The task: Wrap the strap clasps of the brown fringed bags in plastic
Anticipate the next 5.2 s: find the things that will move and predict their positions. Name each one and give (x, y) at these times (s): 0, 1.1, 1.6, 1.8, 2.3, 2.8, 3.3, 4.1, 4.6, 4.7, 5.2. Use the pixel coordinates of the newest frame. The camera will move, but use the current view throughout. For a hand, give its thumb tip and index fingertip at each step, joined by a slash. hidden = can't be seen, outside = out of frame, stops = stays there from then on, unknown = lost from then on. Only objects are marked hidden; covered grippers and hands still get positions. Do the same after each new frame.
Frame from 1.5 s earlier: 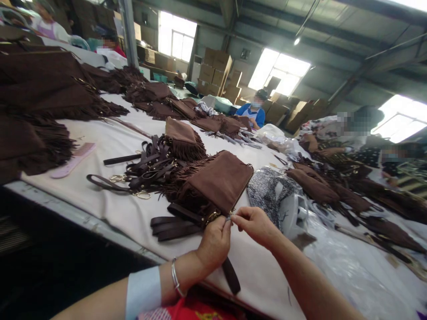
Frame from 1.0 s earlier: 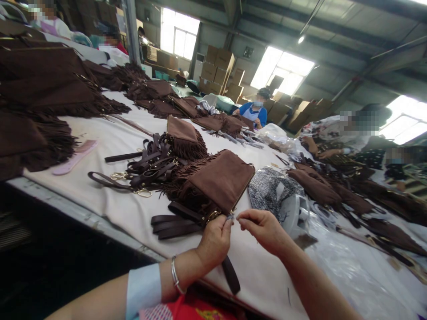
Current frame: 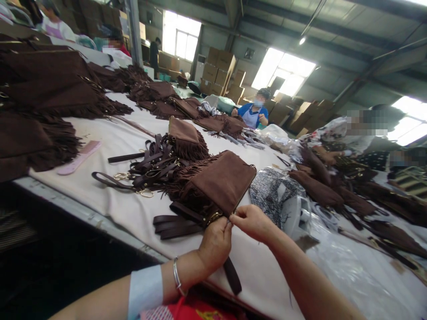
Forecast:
small plastic zipper-pull wrap: (231, 220) (244, 222) (238, 224) (239, 224) (244, 229) (242, 227) (243, 228) (240, 225) (243, 224) (245, 223) hidden
left hand: (230, 222)/(236, 229) (236, 224)/(234, 229) (238, 224)/(240, 236) (246, 238)/(244, 251) (234, 223)/(232, 225) (233, 224)/(227, 228) (236, 222)/(230, 227) (235, 224)/(237, 224) (224, 231)/(229, 223) (213, 226)/(216, 219) (226, 245)/(223, 254)
right hand: (234, 218)/(240, 227) (238, 225)/(233, 222) (240, 222)/(236, 231) (237, 226)/(237, 234) (242, 222)/(242, 230) (240, 223)/(240, 233) (240, 224)/(241, 235) (240, 227)/(239, 235) (247, 227)/(243, 221) (250, 227)/(247, 216) (227, 235)/(221, 234)

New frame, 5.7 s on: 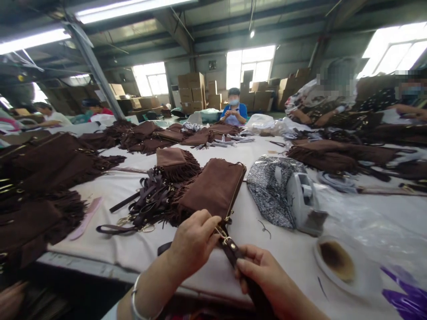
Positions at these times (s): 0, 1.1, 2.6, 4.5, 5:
brown fringed bag with wrist strap: (215, 188) (219, 176) (213, 176) hidden hidden
left hand: (217, 234)/(224, 224) (241, 247)/(245, 253) (238, 242)/(242, 244) unknown
right hand: (235, 260)/(232, 259) (236, 260)/(235, 277) (247, 241)/(236, 240) (264, 179)/(266, 177) (268, 189)/(265, 191)

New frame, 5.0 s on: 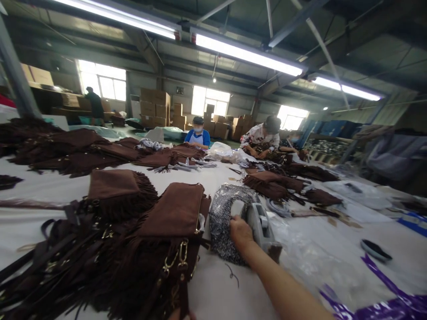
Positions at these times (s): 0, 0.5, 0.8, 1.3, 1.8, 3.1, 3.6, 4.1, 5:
long clear plastic sleeve: (237, 210) (238, 220) (238, 218) (239, 222) (239, 221) hidden hidden (215, 315) outside
right hand: (236, 226)/(232, 227) (236, 242)/(236, 245) (237, 240)/(238, 241) (241, 239)/(240, 240) (240, 237)/(237, 240) (274, 295)/(275, 287) (283, 303)/(284, 291) outside outside

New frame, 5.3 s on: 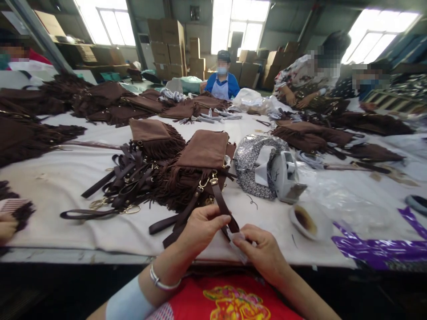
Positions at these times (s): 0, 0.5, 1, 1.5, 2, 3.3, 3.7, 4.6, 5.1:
brown fringed bag with wrist strap: (202, 155) (204, 154) (199, 154) (194, 154) (194, 155) (198, 162) (197, 159) stops
long clear plastic sleeve: (239, 247) (234, 238) (234, 246) (226, 228) (210, 220) (217, 199) (209, 209) (204, 223) (210, 234)
left hand: (231, 217)/(234, 216) (229, 229)/(229, 232) (224, 196)/(225, 199) (217, 203)/(218, 208) (208, 188)/(208, 195) (212, 198)/(215, 205) (217, 201)/(216, 206) (210, 192)/(210, 200) (215, 198)/(214, 204)
right hand: (235, 239)/(236, 248) (231, 239)/(232, 247) (229, 228)/(230, 241) (218, 199)/(219, 206) (213, 190)/(217, 201) (225, 188)/(216, 183) (221, 179)/(219, 183) (223, 184)/(219, 178) (217, 184)/(213, 187)

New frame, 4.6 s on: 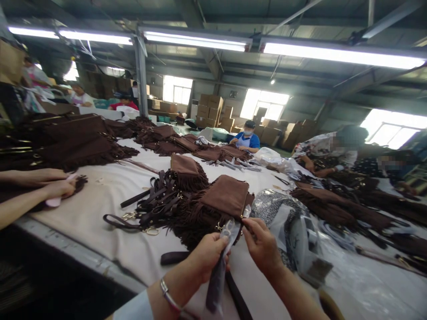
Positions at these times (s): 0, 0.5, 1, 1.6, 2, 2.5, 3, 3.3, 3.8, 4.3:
brown fringed bag with wrist strap: (224, 198) (225, 199) (225, 201) (226, 199) (229, 200) (229, 201) (230, 204) (231, 202) (235, 202) (229, 202)
long clear plastic sleeve: (220, 265) (225, 280) (214, 278) (227, 285) (237, 279) (241, 289) (238, 290) (239, 291) (237, 289) (228, 282)
left hand: (232, 233)/(230, 242) (236, 240)/(233, 247) (224, 270)/(223, 279) (238, 239)/(237, 248) (242, 241)/(245, 248) (235, 233)/(246, 243) (230, 222)/(239, 233) (236, 232)/(235, 226) (228, 215)/(225, 219) (235, 251)/(234, 259)
right hand: (244, 229)/(240, 222) (238, 228)/(234, 230) (239, 224)/(238, 227) (246, 260)/(242, 276) (236, 268)/(230, 280) (240, 295)/(239, 311) (239, 317)/outside (238, 317)/outside outside (222, 315)/outside

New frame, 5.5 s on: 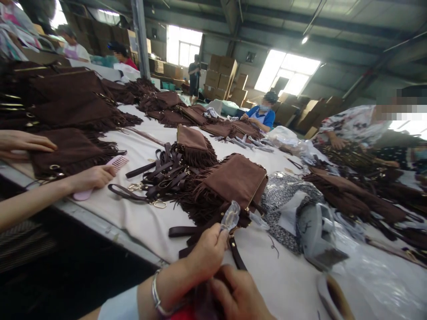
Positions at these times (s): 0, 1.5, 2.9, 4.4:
long clear plastic sleeve: (220, 240) (226, 236) (226, 237) (213, 254)
piece of clear tape: hidden (352, 230) (330, 246) (227, 236)

